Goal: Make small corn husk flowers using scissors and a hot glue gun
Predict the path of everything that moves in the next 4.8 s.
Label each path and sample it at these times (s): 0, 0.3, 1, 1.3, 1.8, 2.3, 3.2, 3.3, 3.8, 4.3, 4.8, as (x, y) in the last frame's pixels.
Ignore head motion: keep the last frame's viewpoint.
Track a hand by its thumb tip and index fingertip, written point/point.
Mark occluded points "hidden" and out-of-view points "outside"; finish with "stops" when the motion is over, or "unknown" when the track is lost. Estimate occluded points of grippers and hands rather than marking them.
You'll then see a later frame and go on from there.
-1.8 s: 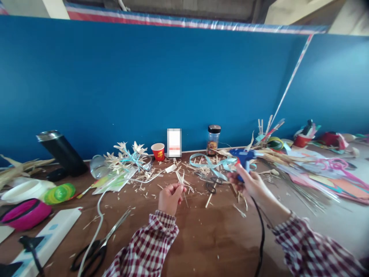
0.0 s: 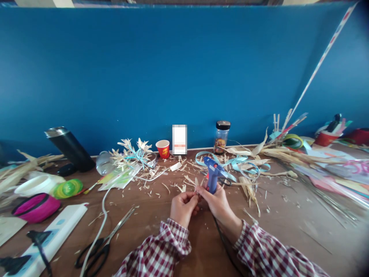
blue hot glue gun: (213, 172) (212, 172) (215, 176) (217, 174) (220, 172) (221, 170) (207, 187) stops
small corn husk flower: (197, 187) (196, 187) (185, 178) (191, 180) (202, 191) (196, 184) (179, 176) stops
left hand: (200, 194)/(199, 196) (199, 194)/(198, 196) (187, 183)/(186, 185) (192, 187)/(192, 188) (205, 198)/(204, 201) (197, 191)/(196, 194) (181, 182)/(181, 184) (181, 183)/(181, 184) (181, 184)/(181, 183) (181, 184)/(182, 184) (183, 182)/(184, 186)
right hand: (197, 186)/(207, 189) (196, 186)/(205, 188) (213, 191)/(214, 195) (212, 186)/(215, 189) (207, 190)/(215, 189) (216, 186)/(215, 188) (215, 195)/(209, 208) (214, 195)/(211, 210) (212, 197)/(208, 209) (213, 196)/(210, 208) (213, 196)/(212, 211)

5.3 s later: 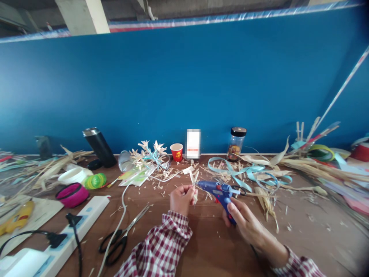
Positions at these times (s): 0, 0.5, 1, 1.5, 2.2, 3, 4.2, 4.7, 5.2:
blue hot glue gun: (220, 192) (219, 199) (252, 193) (310, 198) (273, 186) stops
small corn husk flower: (194, 179) (194, 180) (196, 181) (199, 182) (200, 183) (211, 191) stops
left hand: (197, 185)/(197, 189) (196, 186)/(196, 191) (198, 187)/(197, 190) (202, 189)/(199, 190) (202, 190)/(201, 192) (213, 199)/(213, 200) (214, 202)/(213, 205) stops
right hand: (228, 203)/(228, 221) (225, 212)/(224, 198) (259, 203)/(264, 200) (318, 210)/(327, 211) (282, 195)/(288, 190) (215, 196)/(210, 198) stops

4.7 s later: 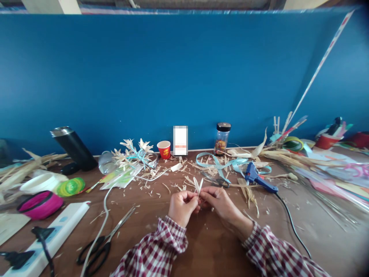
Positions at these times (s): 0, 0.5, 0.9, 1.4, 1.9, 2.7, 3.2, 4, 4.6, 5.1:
small corn husk flower: (198, 187) (199, 187) (198, 188) (198, 188) (197, 188) (197, 188) (197, 188) (198, 189) (199, 188) (205, 183)
left hand: (200, 196)/(200, 199) (201, 197)/(200, 200) (200, 197)/(200, 201) (200, 195)/(200, 200) (199, 195)/(200, 203) (199, 195)/(201, 201) (200, 195)/(201, 202) (201, 196)/(199, 204) (206, 200)/(203, 198) (190, 191)/(194, 192)
right hand: (201, 192)/(197, 195) (200, 193)/(197, 196) (199, 193)/(197, 196) (199, 192)/(196, 195) (199, 192)/(196, 196) (200, 191)/(196, 195) (201, 191)/(198, 196) (202, 190)/(201, 195) (203, 189)/(202, 193) (207, 185)/(206, 190)

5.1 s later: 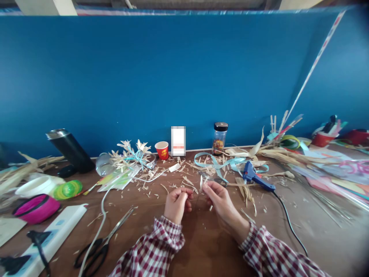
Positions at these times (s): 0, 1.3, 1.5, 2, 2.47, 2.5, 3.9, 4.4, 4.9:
small corn husk flower: (202, 183) (196, 187) (195, 187) (195, 187) (194, 186) (193, 186) (172, 176) (178, 178) (183, 181)
left hand: (188, 191)/(192, 192) (199, 194)/(199, 196) (199, 194)/(197, 195) (198, 195)/(197, 196) (197, 193)/(196, 196) (195, 192)/(195, 195) (175, 180)/(175, 182) (182, 184)/(182, 187) (186, 187)/(185, 190)
right hand: (204, 185)/(203, 190) (199, 189)/(199, 194) (199, 190)/(198, 194) (198, 191)/(197, 193) (202, 188)/(199, 189) (204, 186)/(201, 186) (197, 189)/(193, 190) (198, 190)/(196, 191) (199, 187)/(197, 188)

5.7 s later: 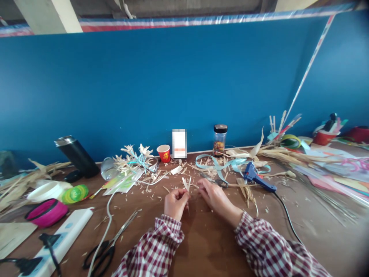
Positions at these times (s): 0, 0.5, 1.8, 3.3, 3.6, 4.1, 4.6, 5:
small corn husk flower: (187, 185) (190, 186) (193, 189) (194, 188) (195, 188) (195, 189) (194, 186) (193, 186)
thin corn husk strip: (195, 186) (194, 193) hidden hidden hidden hidden hidden hidden
left hand: (191, 192)/(189, 193) (193, 194)/(191, 194) (195, 199)/(196, 198) (196, 197)/(195, 196) (197, 197)/(196, 197) (197, 195)/(196, 196) stops
right hand: (201, 189)/(198, 188) (197, 192)/(195, 192) (196, 192)/(196, 195) (196, 190)/(196, 193) (195, 191)/(198, 196) (196, 189)/(197, 194) stops

